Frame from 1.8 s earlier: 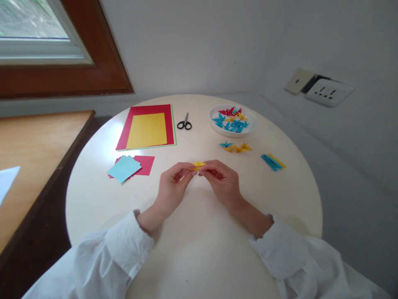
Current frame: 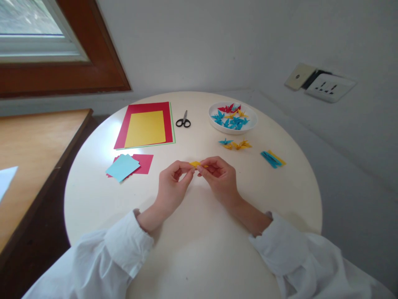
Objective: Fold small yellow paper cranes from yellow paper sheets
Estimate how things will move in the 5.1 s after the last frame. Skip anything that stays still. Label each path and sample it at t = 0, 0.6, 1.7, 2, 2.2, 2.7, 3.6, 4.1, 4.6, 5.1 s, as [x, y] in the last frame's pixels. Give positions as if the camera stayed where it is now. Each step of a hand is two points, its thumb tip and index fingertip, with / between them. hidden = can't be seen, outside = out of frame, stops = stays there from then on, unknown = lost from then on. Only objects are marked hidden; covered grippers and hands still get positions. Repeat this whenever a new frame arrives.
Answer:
left hand: [194, 170]/[194, 170] [196, 168]/[186, 169] [194, 167]/[190, 176] [196, 166]/[192, 175] [198, 167]/[197, 169] [192, 165]/[196, 169] [196, 168]/[197, 175] [194, 167]/[196, 170] stops
right hand: [196, 167]/[202, 166] [196, 166]/[201, 166] [197, 168]/[199, 158] [197, 167]/[200, 158] [200, 165]/[203, 157] [194, 170]/[199, 169] [197, 168]/[199, 171] [193, 171]/[198, 175] [194, 174]/[193, 172] [197, 169]/[197, 168]

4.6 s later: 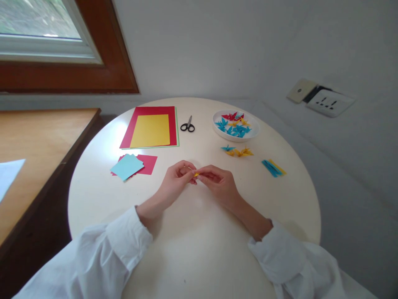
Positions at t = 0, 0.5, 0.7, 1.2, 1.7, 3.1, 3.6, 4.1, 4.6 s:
small yellow paper crane: [197, 174] [198, 169] [198, 169] [197, 168] [197, 170] [189, 175] [201, 178] [202, 177] [197, 182]
left hand: [199, 169]/[196, 172] [201, 171]/[197, 172] [200, 172]/[198, 173] [196, 171]/[195, 173] [196, 172]/[194, 174] [197, 173]/[196, 181] [201, 175]/[195, 186] [205, 172]/[197, 186] [202, 175]/[202, 183]
right hand: [197, 177]/[196, 175] [199, 172]/[200, 171] [201, 172]/[201, 172] [200, 172]/[200, 171] [199, 172]/[199, 172] [197, 172]/[201, 167] [199, 168]/[206, 186] [200, 166]/[205, 186] [198, 172]/[204, 189]

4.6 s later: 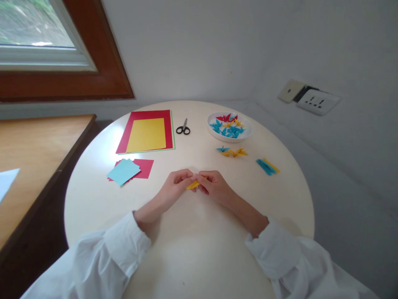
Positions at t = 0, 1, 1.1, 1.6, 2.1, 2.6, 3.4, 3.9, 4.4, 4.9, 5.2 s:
small yellow paper crane: [193, 184] [195, 170] [195, 170] [195, 171] [194, 172] [193, 172] stops
left hand: [197, 177]/[198, 185] [196, 173]/[192, 174] [196, 174]/[193, 174] [195, 172]/[195, 173] [194, 173]/[195, 174] [194, 173]/[189, 171] [193, 174]/[192, 173] stops
right hand: [194, 174]/[201, 190] [195, 173]/[197, 173] [195, 173]/[197, 173] [195, 173]/[196, 172] [195, 174]/[196, 173] [193, 175]/[195, 175] [196, 173]/[197, 173] [194, 175]/[193, 175] stops

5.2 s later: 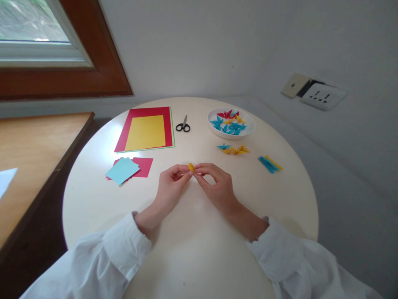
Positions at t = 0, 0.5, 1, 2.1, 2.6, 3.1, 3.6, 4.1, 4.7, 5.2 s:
left hand: [194, 172]/[192, 170] [194, 173]/[193, 173] [192, 173]/[192, 173] [191, 173]/[192, 172] [193, 171]/[191, 172] [194, 173]/[188, 173] [194, 174]/[185, 176] [196, 172]/[193, 171] stops

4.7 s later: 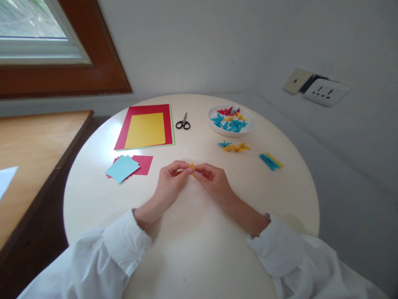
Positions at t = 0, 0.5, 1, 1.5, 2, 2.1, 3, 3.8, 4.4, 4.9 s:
left hand: [194, 169]/[193, 169] [195, 169]/[193, 169] [194, 168]/[191, 171] [193, 168]/[190, 171] [191, 167]/[188, 171] [190, 166]/[188, 170] [191, 167]/[189, 170] [177, 155]/[175, 162] [194, 169]/[189, 166] [191, 167]/[186, 166]
right hand: [191, 172]/[190, 173] [191, 172]/[190, 176] [190, 174]/[190, 179] [191, 175]/[190, 181] [191, 176]/[190, 181] [191, 176]/[189, 181] [190, 176]/[190, 181] [192, 176]/[192, 182] [193, 170]/[194, 177] [195, 170]/[194, 171]

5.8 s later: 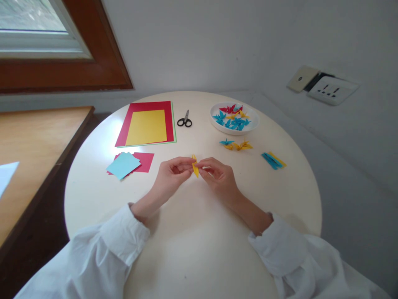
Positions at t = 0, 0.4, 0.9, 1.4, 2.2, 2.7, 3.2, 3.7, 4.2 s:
left hand: [196, 172]/[196, 163] [200, 171]/[196, 165] [198, 169]/[194, 169] [196, 170]/[194, 168] [197, 168]/[191, 168] [198, 167]/[194, 165] [196, 167]/[194, 168] stops
right hand: [199, 170]/[195, 169] [199, 170]/[196, 167] [195, 172]/[194, 169] [196, 169]/[195, 168] [195, 169]/[199, 169] [194, 171]/[201, 172] [193, 173]/[197, 172] [192, 173]/[193, 177] [191, 174]/[192, 176]

